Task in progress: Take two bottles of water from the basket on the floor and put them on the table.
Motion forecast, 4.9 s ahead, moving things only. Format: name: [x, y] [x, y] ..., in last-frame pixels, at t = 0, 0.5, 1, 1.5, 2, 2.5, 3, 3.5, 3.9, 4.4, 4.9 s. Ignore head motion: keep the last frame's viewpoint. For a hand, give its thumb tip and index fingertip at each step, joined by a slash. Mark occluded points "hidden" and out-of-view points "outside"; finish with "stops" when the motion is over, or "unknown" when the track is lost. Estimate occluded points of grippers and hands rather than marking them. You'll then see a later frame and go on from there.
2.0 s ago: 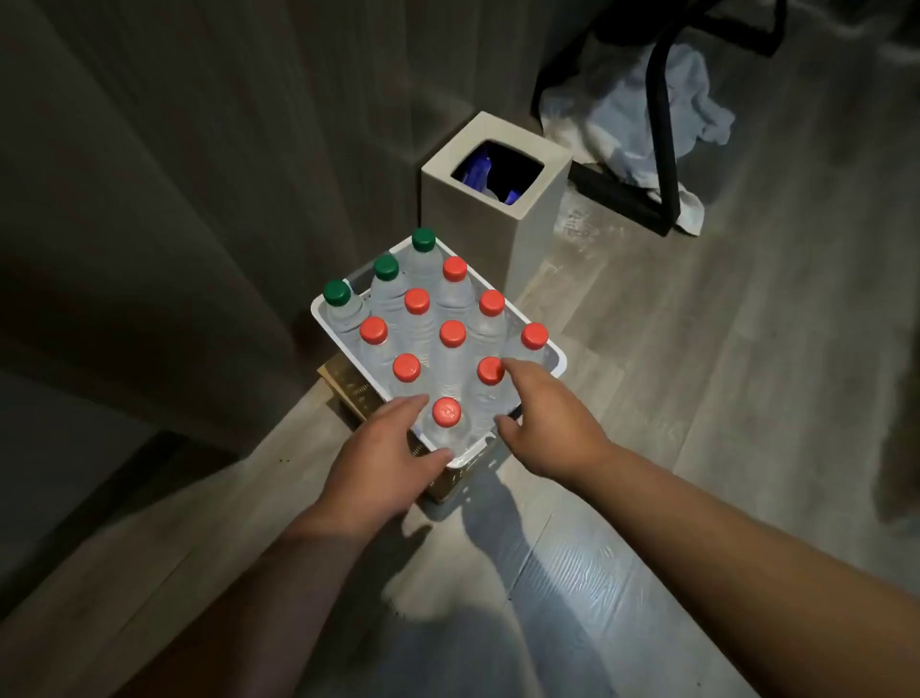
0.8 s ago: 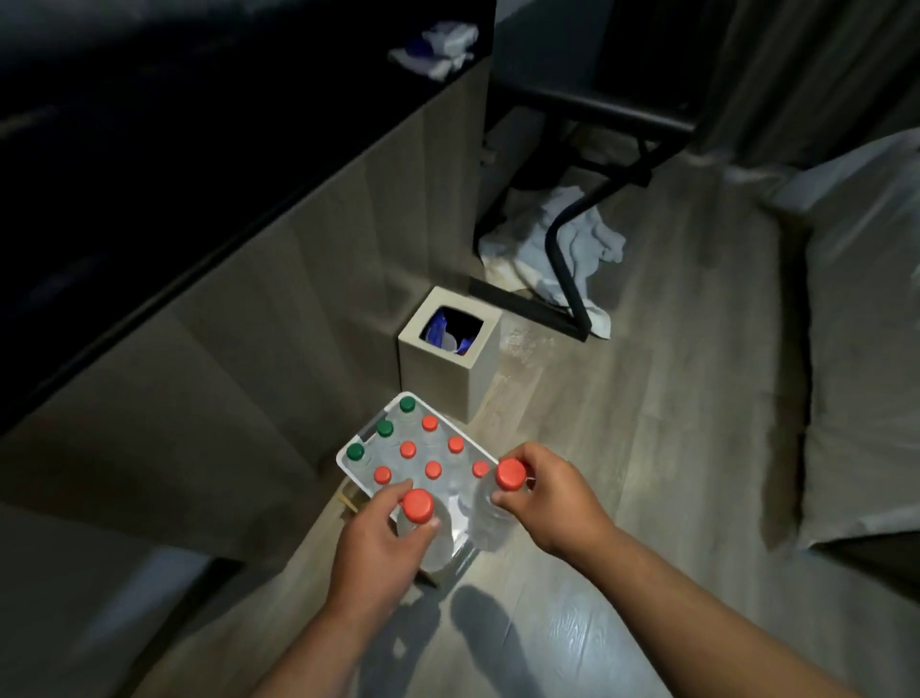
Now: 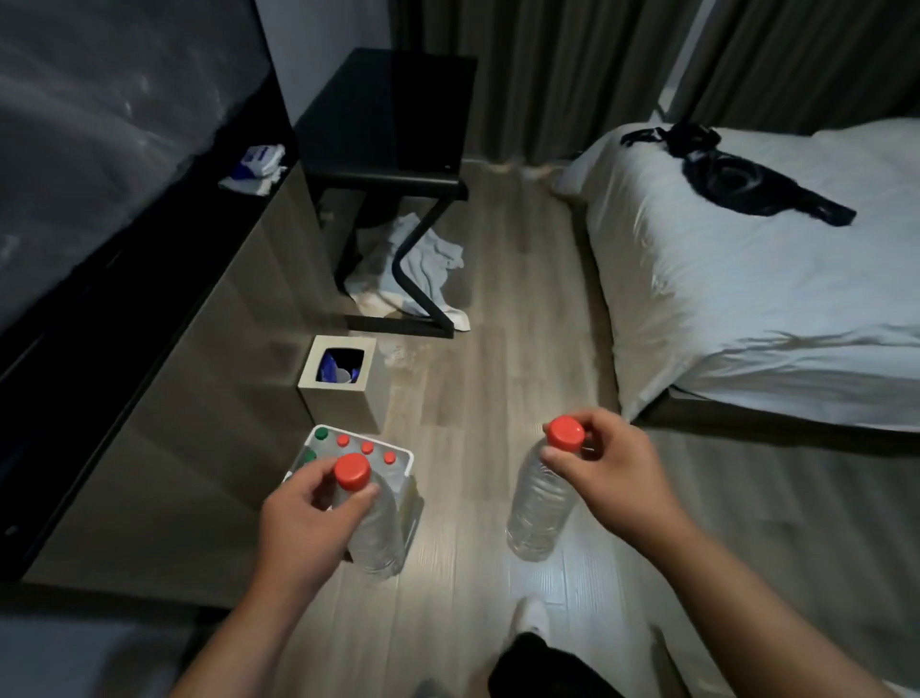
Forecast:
red-capped clear water bottle: [368, 521] [461, 394] [479, 287] [484, 191] [536, 127] [503, 105] [449, 94] [438, 104] [433, 128] [384, 119] [379, 125]
red-capped clear water bottle: [543, 494] [584, 383] [568, 285] [559, 196] [586, 150] [551, 110] [481, 95] [441, 105] [435, 120] [391, 118] [386, 125]
left hand: [372, 495]/[365, 470] [464, 377]/[454, 350] [483, 263]/[477, 240] [492, 177]/[486, 159] [539, 114]/[538, 98] [506, 87]/[501, 73] [455, 78]/[447, 63] [442, 87]/[433, 75] [448, 114]/[430, 105] [403, 100]/[386, 96] [426, 124]/[422, 130]
right hand: [541, 456]/[550, 435] [583, 365]/[591, 342] [569, 258]/[573, 240] [564, 175]/[568, 159] [589, 126]/[591, 116] [552, 84]/[552, 75] [483, 62]/[477, 51] [446, 70]/[437, 60] [450, 91]/[434, 78] [409, 83]/[392, 75] [433, 103]/[426, 109]

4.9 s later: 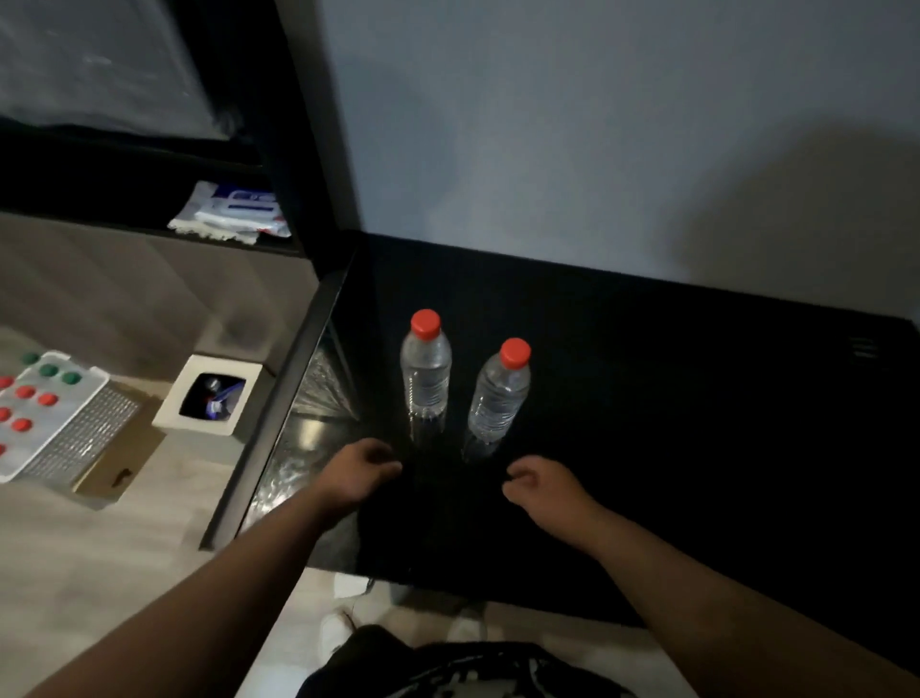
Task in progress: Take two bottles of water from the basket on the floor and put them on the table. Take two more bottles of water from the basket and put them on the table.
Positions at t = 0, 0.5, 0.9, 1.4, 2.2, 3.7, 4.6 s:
red-capped clear water bottle: [3, 463] [3, 463] [3, 463] [3, 463] [3, 463] [3, 463] outside
red-capped clear water bottle: [26, 432] [26, 432] [26, 432] [26, 432] [26, 432] [26, 432] outside
left hand: [396, 470]/[394, 463] outside outside outside outside outside outside
right hand: [503, 490]/[504, 473] [464, 651]/[458, 653] [300, 674]/[296, 661] outside outside outside outside

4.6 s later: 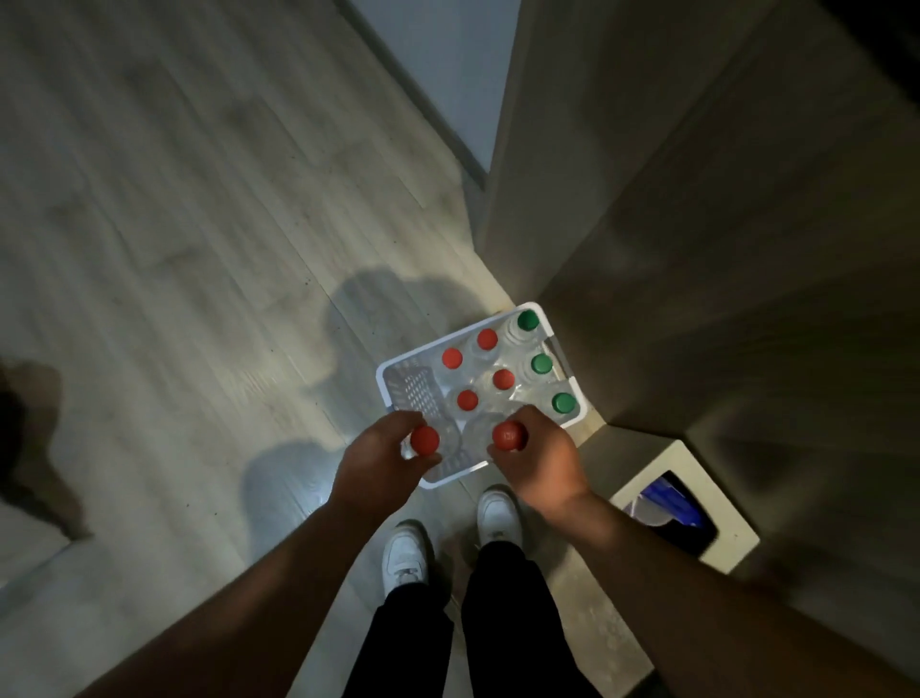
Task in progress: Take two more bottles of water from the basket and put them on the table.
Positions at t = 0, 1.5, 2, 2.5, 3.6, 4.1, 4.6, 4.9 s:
red-capped clear water bottle: [496, 438] hidden hidden hidden hidden hidden outside outside

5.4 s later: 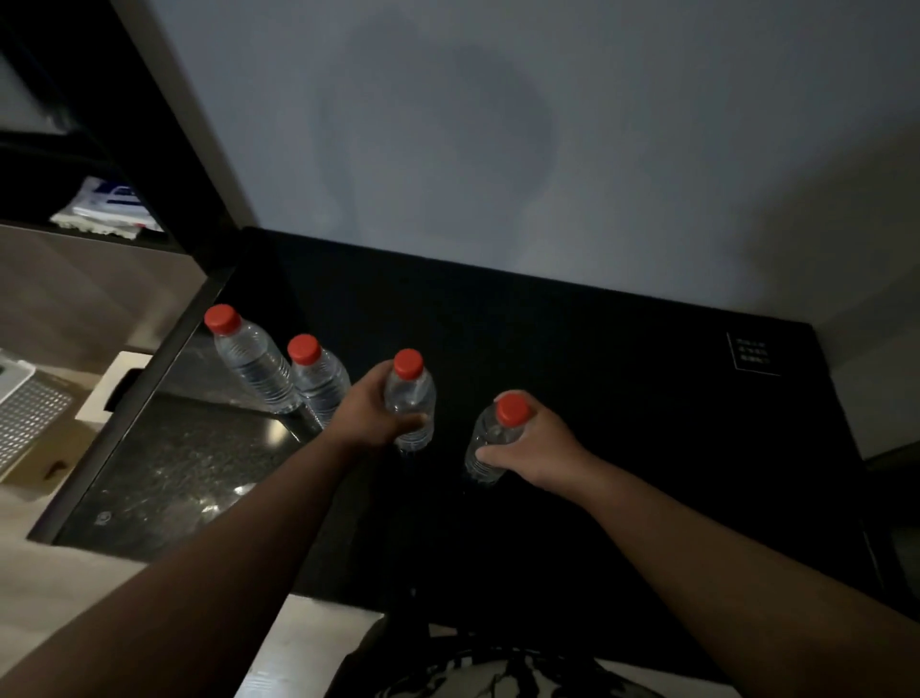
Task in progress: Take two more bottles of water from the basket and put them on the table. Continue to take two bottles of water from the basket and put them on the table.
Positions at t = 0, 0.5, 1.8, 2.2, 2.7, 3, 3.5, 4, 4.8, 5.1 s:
left hand: [424, 422]/[412, 370] [374, 560]/[377, 540] outside outside outside outside outside outside outside outside
right hand: [473, 454]/[489, 405] [492, 528]/[486, 524] outside outside outside outside outside outside outside outside

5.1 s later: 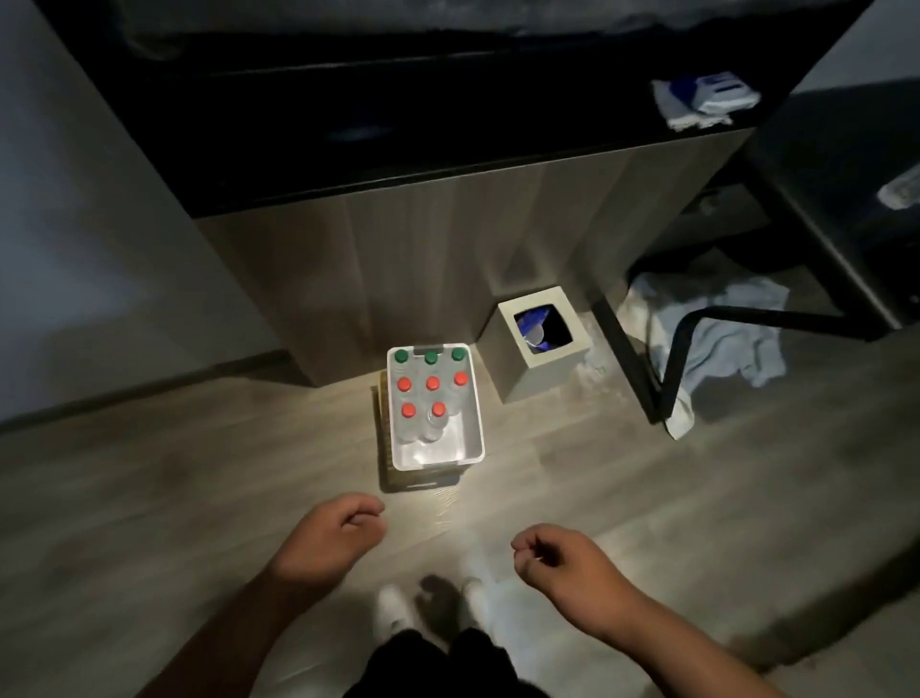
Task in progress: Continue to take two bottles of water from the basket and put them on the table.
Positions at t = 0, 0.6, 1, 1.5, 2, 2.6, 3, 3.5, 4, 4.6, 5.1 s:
red-capped clear water bottle: [410, 423] [410, 423] [410, 419] [423, 444] [538, 586] outside outside outside outside outside outside
red-capped clear water bottle: [436, 423] [436, 423] [438, 418] [471, 443] [668, 645] outside outside outside outside outside outside
left hand: [388, 525]/[387, 520] [422, 430]/[418, 410] [417, 424]/[415, 410] [428, 449]/[423, 440] [546, 586]/[558, 563] outside outside outside outside outside outside
right hand: [517, 559]/[514, 561] [436, 432]/[434, 410] [431, 424]/[435, 409] [467, 446]/[471, 433] [678, 645]/[698, 628] outside outside outside outside outside outside

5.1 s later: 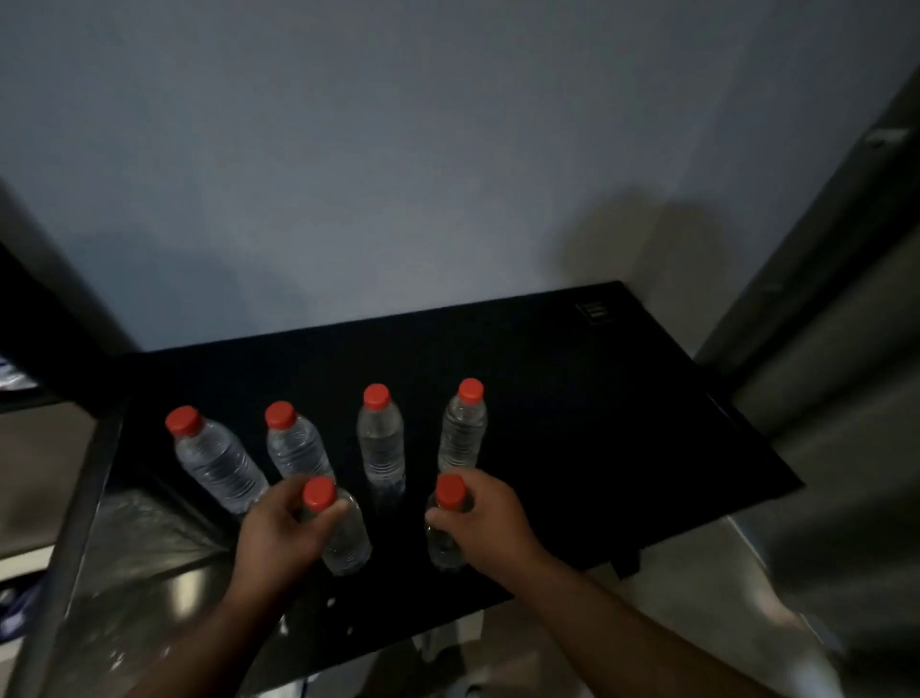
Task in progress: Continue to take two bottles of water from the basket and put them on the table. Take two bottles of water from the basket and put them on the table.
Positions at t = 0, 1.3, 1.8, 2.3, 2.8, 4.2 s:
red-capped clear water bottle: [338, 528] [342, 509] [342, 509] [342, 509] hidden hidden
red-capped clear water bottle: [448, 524] [429, 485] [429, 485] [429, 485] hidden hidden
left hand: [348, 505]/[341, 494] [340, 543]/[317, 513] outside outside unknown
right hand: [431, 519]/[434, 498] [461, 508]/[456, 495] outside outside outside outside

